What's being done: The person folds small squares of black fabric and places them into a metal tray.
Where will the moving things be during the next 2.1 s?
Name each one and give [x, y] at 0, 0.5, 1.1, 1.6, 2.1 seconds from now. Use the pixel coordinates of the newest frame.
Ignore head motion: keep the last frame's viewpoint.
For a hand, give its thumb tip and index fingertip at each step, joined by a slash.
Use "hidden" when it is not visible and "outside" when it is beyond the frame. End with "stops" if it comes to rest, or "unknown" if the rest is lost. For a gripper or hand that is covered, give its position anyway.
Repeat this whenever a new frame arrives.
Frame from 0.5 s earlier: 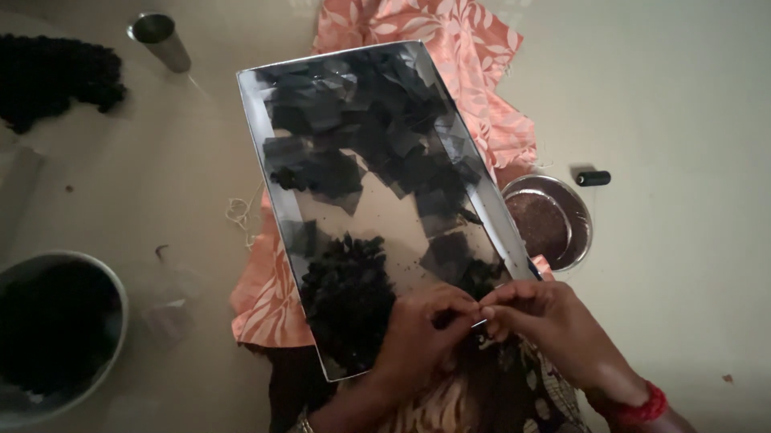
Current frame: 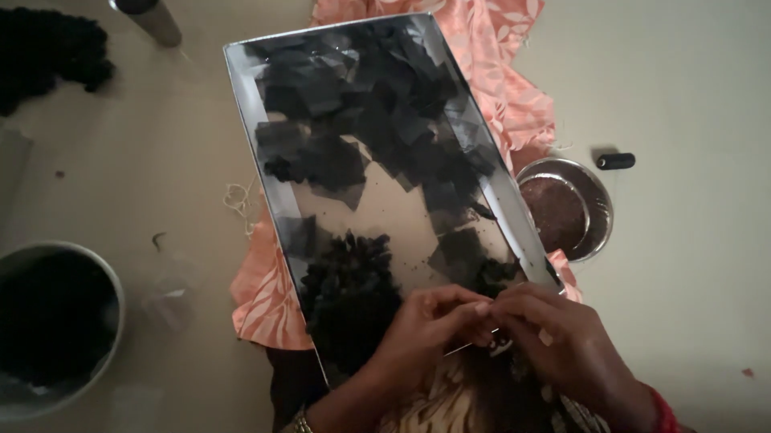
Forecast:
small black fabric square: [492, 309] [499, 315] [440, 276] hidden hidden
left hand: [481, 304]/[492, 308] [493, 328]/[497, 320] [436, 269]/[445, 267] [435, 269]/[444, 266] [449, 278]/[445, 258]
right hand: [503, 322]/[500, 308] [508, 315]/[502, 316] [506, 283]/[497, 265] [495, 260]/[488, 247] [540, 278]/[529, 256]

